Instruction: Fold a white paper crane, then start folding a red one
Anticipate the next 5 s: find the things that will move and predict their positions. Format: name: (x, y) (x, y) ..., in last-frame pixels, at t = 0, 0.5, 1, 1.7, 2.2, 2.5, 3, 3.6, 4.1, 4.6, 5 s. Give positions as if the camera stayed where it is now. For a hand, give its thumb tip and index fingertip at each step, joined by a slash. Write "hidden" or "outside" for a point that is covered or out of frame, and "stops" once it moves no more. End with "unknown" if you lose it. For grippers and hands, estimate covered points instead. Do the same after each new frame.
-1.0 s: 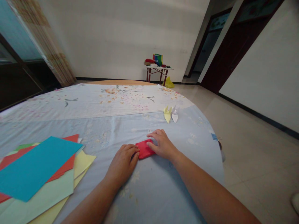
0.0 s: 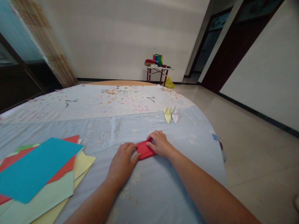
red folded paper: (145, 150) (144, 151) (127, 137) (131, 140) (132, 139) (131, 138) (132, 137) (139, 140) (141, 151) (141, 150) (141, 149)
left hand: (139, 154)/(139, 148) (140, 152)/(141, 150) (124, 143)/(121, 145) (134, 149)/(133, 146) (135, 149)/(134, 142) (137, 148)/(135, 139) (137, 145)/(135, 137) (139, 147)/(138, 146) (136, 153)/(135, 146) (136, 153)/(138, 150) (139, 161)/(137, 151)
right hand: (148, 144)/(148, 141) (149, 142)/(148, 142) (136, 159)/(142, 135) (142, 147)/(141, 141) (144, 146)/(141, 139) (146, 143)/(143, 139) (148, 141)/(145, 137) (149, 141)/(148, 143) (147, 149)/(145, 142) (146, 149)/(144, 140) (146, 149)/(144, 139)

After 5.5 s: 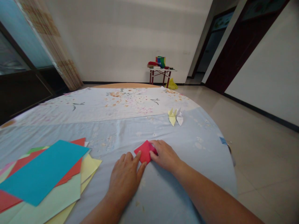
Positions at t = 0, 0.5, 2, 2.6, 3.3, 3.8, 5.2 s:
red folded paper: (146, 152) (146, 152) (147, 156) (147, 158) (143, 152) (148, 156) (143, 155)
left hand: (145, 163)/(142, 154) (144, 162)/(142, 154) (143, 159)/(137, 145) (137, 154)/(136, 148) (134, 157)/(140, 150) (151, 172)/(152, 161) (154, 175)/(154, 161)
right hand: (152, 152)/(149, 143) (148, 156)/(151, 140) (151, 163)/(149, 142) (147, 171)/(144, 146) (153, 151)/(153, 151) (162, 158)/(157, 155) (152, 153)/(153, 149)

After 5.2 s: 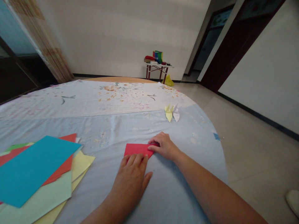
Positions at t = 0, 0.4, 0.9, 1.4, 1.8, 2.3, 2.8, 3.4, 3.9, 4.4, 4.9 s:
red folded paper: (139, 151) (139, 151) (142, 150) (142, 149) (141, 148) (142, 149) (139, 151) (142, 151) (136, 142) (148, 149) (149, 151)
left hand: (150, 171)/(150, 157) (149, 169)/(150, 156) (147, 159)/(150, 158) (148, 159)/(148, 159) (147, 159)/(149, 158) (148, 160)/(152, 153) (143, 178)/(146, 164) (149, 164)/(146, 158) (137, 145)/(136, 146) (144, 156)/(140, 168) (144, 161)/(146, 154)
right hand: (148, 149)/(149, 145) (147, 149)/(148, 145) (148, 149)/(149, 142) (148, 147)/(150, 135) (148, 149)/(153, 133) (156, 141)/(160, 130) (152, 147)/(156, 139) (154, 145)/(151, 140) (153, 144)/(150, 133) (152, 144)/(151, 142) (166, 146)/(155, 144)

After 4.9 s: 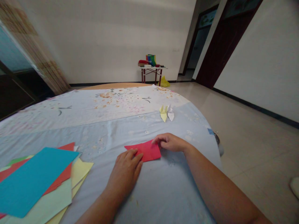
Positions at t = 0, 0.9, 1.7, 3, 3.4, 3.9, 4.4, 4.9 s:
red folded paper: (145, 152) (140, 150) (139, 150) (140, 150) (140, 151) (140, 149) stops
left hand: (141, 163)/(143, 155) (143, 163)/(144, 153) (146, 168)/(147, 154) (142, 172)/(148, 158) (139, 165)/(145, 152) (144, 163)/(147, 153) stops
right hand: (161, 146)/(151, 145) (147, 145)/(149, 145) (145, 146)/(148, 145) (145, 145)/(148, 145) (146, 145)/(148, 145) (145, 145)/(148, 144) (149, 144)/(153, 140) (146, 146)/(151, 134)

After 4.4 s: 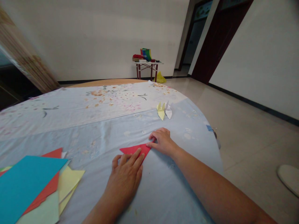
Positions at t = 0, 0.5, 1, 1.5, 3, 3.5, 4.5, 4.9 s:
red folded paper: (137, 150) (137, 149) (139, 150) (137, 151) (136, 141) (138, 147) (136, 159) (138, 152)
left hand: (141, 167)/(145, 156) (140, 167)/(146, 155) (141, 168)/(146, 156) (138, 175)/(145, 161) (134, 152)/(127, 142) (131, 151)/(133, 146) (136, 151)/(132, 143) (140, 154)/(135, 144)
right hand: (146, 145)/(151, 141) (144, 148)/(148, 134) (154, 135)/(157, 126) (148, 145)/(152, 132) (142, 151)/(147, 148) (143, 149)/(142, 151) (138, 159)/(139, 160) (140, 156)/(137, 141)

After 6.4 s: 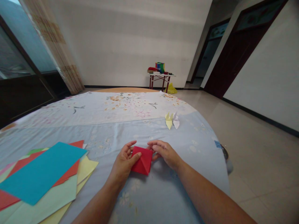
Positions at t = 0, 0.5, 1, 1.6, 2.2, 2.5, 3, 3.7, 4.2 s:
left hand: (142, 152)/(136, 142) (141, 151)/(141, 149) (142, 150)/(142, 149) (139, 153)/(139, 154) (142, 163)/(146, 155) (143, 163)/(146, 156) (145, 164)/(147, 155) stops
right hand: (152, 147)/(148, 146) (149, 154)/(147, 154) (148, 152)/(148, 154) (152, 152)/(151, 155) (151, 155)/(150, 152) (152, 154)/(149, 153) (151, 153)/(147, 147) (161, 160)/(159, 163) (147, 152)/(141, 148)

